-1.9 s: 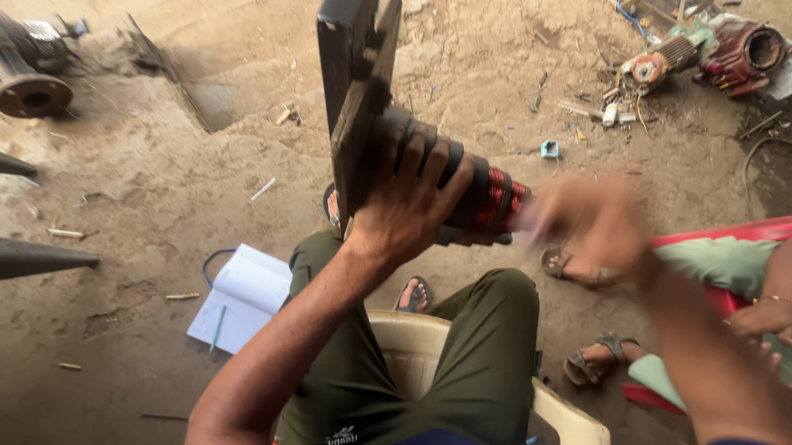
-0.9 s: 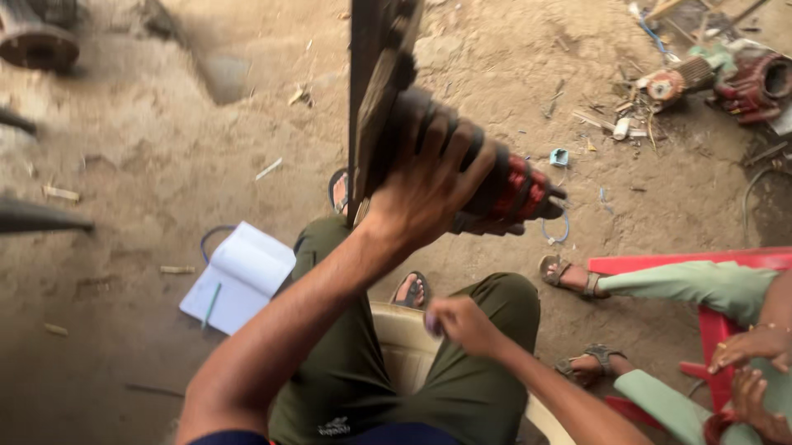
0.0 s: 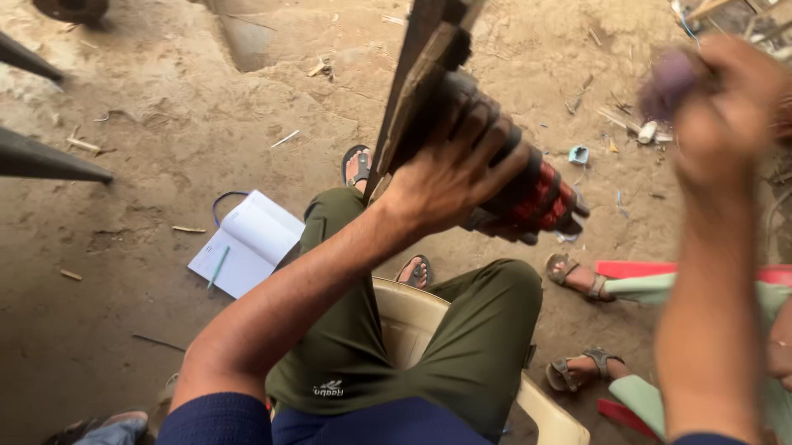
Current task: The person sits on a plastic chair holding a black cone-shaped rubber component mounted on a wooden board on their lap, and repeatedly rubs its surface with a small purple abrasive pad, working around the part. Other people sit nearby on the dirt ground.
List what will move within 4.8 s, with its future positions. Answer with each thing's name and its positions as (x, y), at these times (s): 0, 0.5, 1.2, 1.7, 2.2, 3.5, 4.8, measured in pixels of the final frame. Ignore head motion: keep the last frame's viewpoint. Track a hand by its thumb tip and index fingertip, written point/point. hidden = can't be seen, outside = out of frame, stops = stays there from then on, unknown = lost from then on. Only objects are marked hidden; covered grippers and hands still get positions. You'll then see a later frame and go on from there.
small purple cloth pad: (668, 82) (544, 256) (612, 83) (614, 194) (480, 293) (479, 282) (564, 216)
left hand: (491, 177)/(518, 138) (492, 184)/(521, 140) (488, 174)/(514, 131) (500, 199)/(518, 142) (491, 173)/(507, 122) (489, 170)/(510, 120) (482, 184)/(510, 138)
right hand: (661, 111)/(636, 116) (559, 260)/(544, 252) (635, 86)/(611, 104) (627, 206)/(619, 209) (484, 343)/(458, 334) (510, 284)/(478, 300) (607, 230)/(570, 234)

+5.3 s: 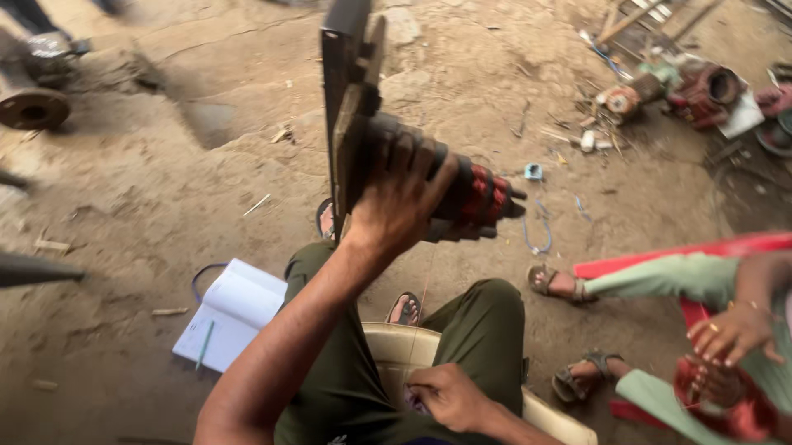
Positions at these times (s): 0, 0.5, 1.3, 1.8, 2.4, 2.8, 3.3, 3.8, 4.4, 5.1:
small purple cloth pad: (416, 398) (413, 410) (540, 101) (429, 308) (478, 237) (521, 175) (640, 2) (492, 201) (428, 286) (421, 300)
left hand: (445, 195)/(449, 152) (414, 195)/(428, 184) (445, 214)/(461, 172) (440, 203)/(460, 161) (446, 219)/(464, 181) (446, 227)/(469, 188) (425, 214)/(442, 164) (421, 239)/(442, 191) (433, 224)/(465, 190) (432, 192)/(463, 160)
right hand: (419, 380)/(416, 387) (426, 405)/(414, 394) (554, 96)/(539, 101) (433, 299)/(428, 296) (466, 194)/(463, 203) (460, 234)/(459, 240) outside unknown

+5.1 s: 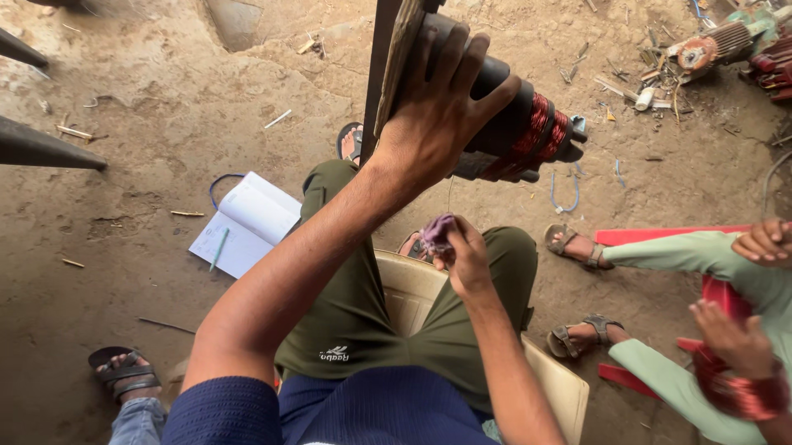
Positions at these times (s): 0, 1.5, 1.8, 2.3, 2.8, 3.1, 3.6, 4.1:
small purple cloth pad: (437, 234) (419, 254) (398, 263) (417, 254) (422, 255) (424, 267) (422, 281) (551, 152)
left hand: (470, 113)/(513, 77) (472, 112)/(513, 80) (477, 115)/(513, 77) (468, 127)/(500, 103) (459, 124)/(484, 104) (473, 110)/(497, 88) (480, 93)/(502, 63) (476, 163)/(515, 115)
right hand: (449, 224)/(440, 228) (437, 233)/(415, 242) (405, 243)/(398, 251) (425, 254)/(416, 242) (429, 247)/(416, 239) (426, 254)/(411, 255) (434, 272)/(423, 273) (567, 131)/(555, 135)

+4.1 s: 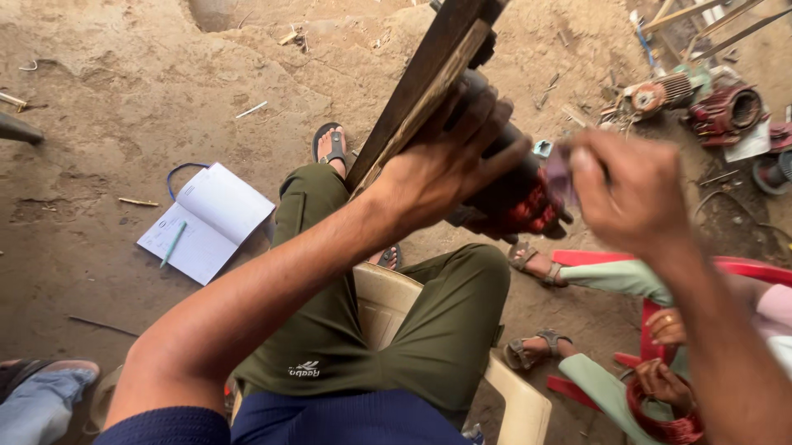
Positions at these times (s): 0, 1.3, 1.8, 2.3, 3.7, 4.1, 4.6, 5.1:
small purple cloth pad: (558, 176) (447, 276) (438, 266) (431, 256) hidden (623, 76) (509, 258) (412, 285)
left hand: (478, 179)/(525, 135) (487, 162)/(514, 91) (482, 153)/(516, 106) (480, 143)/(511, 93) (473, 164)/(509, 116) (472, 165)/(514, 117) (478, 157)/(515, 106) (472, 160)/(509, 109)
right hand: (577, 156)/(563, 158) (467, 264)/(467, 275) (447, 199)/(444, 199) (441, 243)/(434, 244) (448, 199)/(441, 207) (624, 74)/(605, 100) (523, 241)/(517, 242) (430, 272)/(428, 274)

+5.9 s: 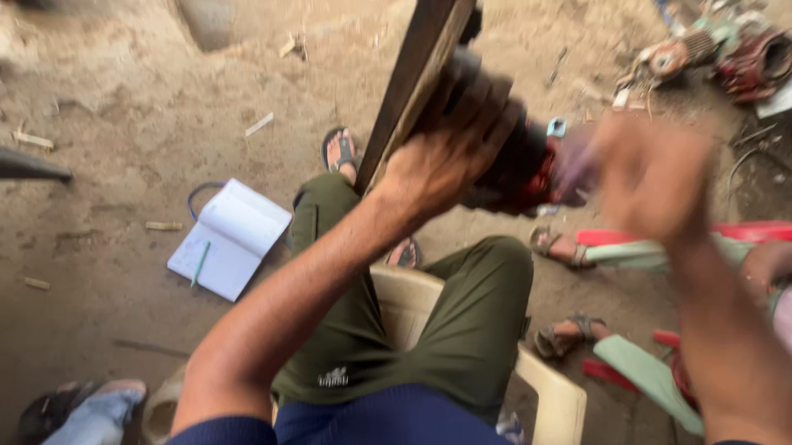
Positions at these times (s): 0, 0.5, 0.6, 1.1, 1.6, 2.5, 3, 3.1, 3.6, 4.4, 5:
small purple cloth pad: (574, 166) (440, 292) (523, 232) (428, 289) (465, 272) (554, 231) (435, 295) (523, 262) (419, 279) (559, 189) (461, 281)
left hand: (480, 154)/(515, 98) (479, 159)/(502, 94) (480, 155)/(507, 97) (473, 153)/(507, 98) (474, 155)/(502, 91) (481, 147)/(508, 93) (476, 146)/(497, 87) (479, 147)/(504, 91) (470, 150)/(491, 88) (475, 156)/(499, 97) (473, 161)/(496, 97)
right hand: (598, 152)/(581, 163) (461, 276)/(451, 276) (536, 217)/(525, 223) (455, 273)/(445, 276) (455, 216)/(445, 216) (554, 242)/(540, 234) (451, 287)/(444, 289) (541, 267)/(532, 257) (436, 271)/(431, 274) (587, 233)/(595, 243) (483, 272)/(470, 262)

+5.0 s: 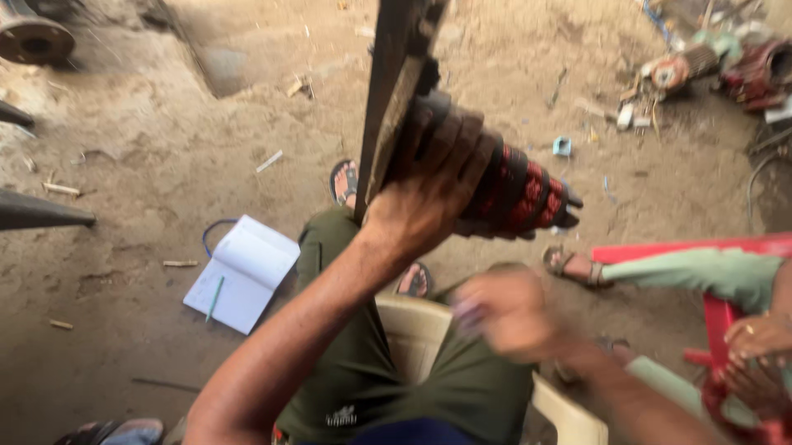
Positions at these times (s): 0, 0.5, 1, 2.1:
small purple cloth pad: (467, 313) (442, 285) (518, 130) (558, 135)
left hand: (470, 195)/(487, 134) (475, 213)/(486, 141) (471, 202)/(489, 140) (477, 198)/(492, 136)
right hand: (489, 303)/(475, 294) (452, 268)/(446, 279) (513, 120)/(499, 134) (577, 144)/(561, 146)

